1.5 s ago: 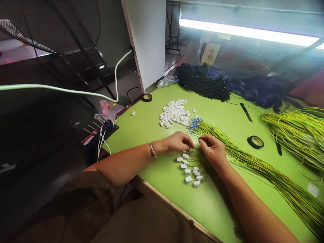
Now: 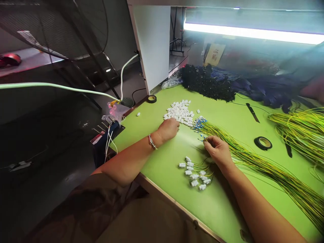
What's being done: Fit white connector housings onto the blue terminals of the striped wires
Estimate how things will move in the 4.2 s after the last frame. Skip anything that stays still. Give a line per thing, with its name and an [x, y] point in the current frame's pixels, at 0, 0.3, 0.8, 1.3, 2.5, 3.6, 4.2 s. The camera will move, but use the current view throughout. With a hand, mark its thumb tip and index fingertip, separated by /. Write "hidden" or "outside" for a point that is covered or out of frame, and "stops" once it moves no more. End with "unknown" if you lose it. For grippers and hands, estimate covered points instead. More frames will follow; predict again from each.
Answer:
white connector housing: hidden hidden [195, 140] [198, 142] [193, 155] stops
white connector housing: hidden hidden [167, 127] [167, 127] [167, 127] [194, 140] [197, 142]
left hand: [177, 128]/[177, 130] [189, 133]/[189, 133] [198, 136]/[195, 139] [201, 140]/[197, 142] [189, 143]/[186, 144] [197, 136]/[195, 138] [201, 140]/[197, 141]
right hand: [204, 142]/[204, 143] [205, 141]/[206, 143] [203, 144]/[203, 146] [203, 145]/[202, 146] [202, 142]/[204, 145] [202, 144]/[203, 149] [200, 145]/[201, 149]

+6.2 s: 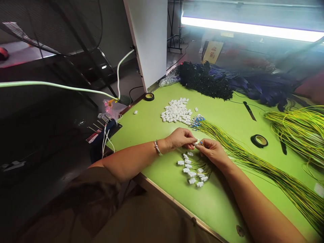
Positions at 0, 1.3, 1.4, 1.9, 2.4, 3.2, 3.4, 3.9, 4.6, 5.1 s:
white connector housing: hidden [193, 137] [193, 136] [194, 137] [194, 138] [195, 140] [197, 141] [198, 142] [198, 163] hidden
small bunch of blue-tipped striped wires: [200, 143] [202, 141] [202, 142] [201, 142] [201, 143] [199, 144] [200, 143] [200, 144] [204, 162] hidden
left hand: [201, 141]/[194, 142] [194, 136]/[194, 134] [195, 137]/[195, 134] [196, 138]/[195, 135] [197, 139]/[196, 136] [198, 139]/[197, 137] [199, 140]/[196, 137] [201, 142]/[197, 138] [199, 158]/[197, 159] [191, 140]/[192, 137]
right hand: [194, 146]/[201, 152] [201, 140]/[203, 147] [201, 140]/[203, 147] [200, 142]/[202, 148] [200, 142]/[202, 148] [197, 143]/[200, 148] [198, 142]/[199, 147] [197, 143]/[200, 149] [209, 137]/[208, 131] [202, 139]/[203, 131]

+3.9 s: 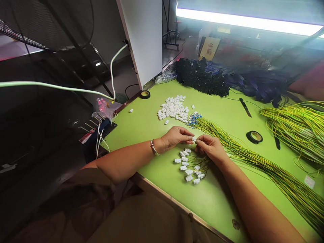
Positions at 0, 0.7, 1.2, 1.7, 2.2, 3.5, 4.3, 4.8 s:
white connector housing: [194, 139] [195, 161] hidden hidden hidden hidden hidden hidden
white connector housing: [167, 122] [167, 122] [167, 122] hidden hidden [189, 133] stops
small bunch of blue-tipped striped wires: [197, 141] [201, 159] hidden hidden hidden hidden hidden hidden
small bunch of blue-tipped striped wires: hidden hidden [196, 135] [190, 138] [194, 135] [197, 134] stops
left hand: [197, 139]/[194, 136] [196, 156]/[194, 156] [188, 138]/[189, 135] [182, 128]/[183, 127] [182, 125]/[183, 125] [192, 135]/[191, 131] stops
right hand: [194, 141]/[197, 146] [206, 134]/[204, 128] [199, 137]/[199, 128] [194, 138]/[194, 138] [196, 135]/[195, 134] [197, 135]/[198, 140] stops

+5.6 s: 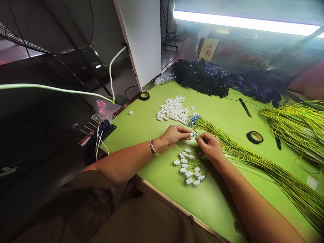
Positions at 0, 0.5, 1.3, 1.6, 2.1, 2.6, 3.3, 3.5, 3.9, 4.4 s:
white connector housing: [192, 136] [193, 139] [189, 149] [189, 149] hidden hidden hidden hidden hidden hidden
white connector housing: hidden hidden hidden [187, 135] [191, 137] [189, 136] [191, 136] [192, 137] [194, 138] [191, 160]
small bunch of blue-tipped striped wires: [196, 136] [196, 137] [198, 136] [198, 137] [194, 138] [196, 138] [196, 138] [198, 137] [198, 138] [203, 134]
left hand: [195, 136]/[192, 133] [194, 142]/[193, 140] [171, 121]/[175, 122] [189, 136]/[188, 134] [193, 142]/[189, 141] [191, 135]/[189, 133] [192, 137]/[189, 134] [192, 137]/[189, 134] [196, 140]/[192, 136] [186, 152]/[191, 152]
right hand: [196, 138]/[198, 142] [196, 139]/[196, 143] [199, 139]/[199, 142] [199, 138]/[198, 142] [194, 140]/[195, 142] [197, 139]/[200, 144] [195, 140]/[199, 144] [196, 138]/[200, 143] [195, 139]/[199, 144] [201, 134]/[202, 138]

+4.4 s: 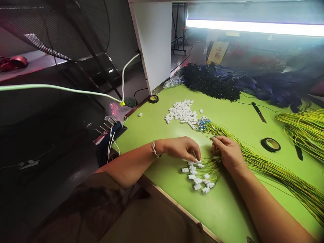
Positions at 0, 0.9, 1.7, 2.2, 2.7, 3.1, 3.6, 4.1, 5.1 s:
white connector housing: hidden [195, 135] [201, 143] [200, 145] [200, 149] [197, 157] [195, 153] [195, 153] hidden
white connector housing: hidden hidden hidden hidden hidden hidden hidden [188, 125] [198, 140]
small bunch of blue-tipped striped wires: [213, 138] [208, 142] [206, 143] [205, 144] [204, 145] [207, 139] [204, 142] [203, 143] [206, 144]
left hand: [195, 156]/[200, 156] [197, 136]/[195, 135] [205, 143]/[201, 142] [204, 143]/[201, 144] [201, 145]/[200, 146] [198, 155]/[198, 156] [170, 118]/[171, 118] [186, 128]/[189, 125] [201, 140]/[197, 137]
right hand: [211, 138]/[212, 142] [207, 143]/[209, 147] [204, 146]/[206, 150] [205, 146]/[207, 152] [204, 148]/[207, 154] [206, 143]/[206, 145] [205, 143]/[205, 145] [204, 142]/[204, 147] [207, 145]/[208, 152]

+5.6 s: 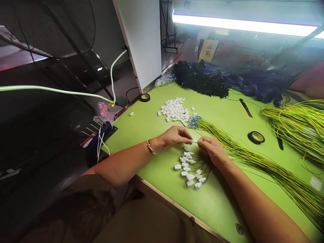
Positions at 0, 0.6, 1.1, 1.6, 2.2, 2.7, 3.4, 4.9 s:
white connector housing: [193, 141] [194, 141] [194, 141] [193, 171] hidden hidden hidden hidden
white connector housing: hidden hidden hidden hidden hidden [176, 120] [189, 134] [191, 141]
small bunch of blue-tipped striped wires: [197, 142] [197, 142] [196, 143] [200, 170] hidden hidden hidden hidden
blue-tipped striped wire: hidden hidden hidden [198, 136] [186, 140] [194, 134] [195, 138] [193, 142]
bunch of wires with white connectors: [190, 169] [190, 169] [190, 169] [195, 185] [191, 175] stops
left hand: [194, 143]/[191, 139] [196, 141]/[192, 138] [196, 142]/[192, 139] [192, 169]/[194, 167] [166, 115]/[164, 118] [175, 121]/[179, 120] [190, 133]/[191, 132] [196, 140]/[192, 141]
right hand: [197, 142]/[200, 148] [196, 140]/[198, 147] [194, 141]/[195, 147] [200, 138]/[201, 138] [191, 140]/[191, 142] [198, 136]/[197, 139] [198, 139]/[197, 142] [192, 144]/[193, 147]

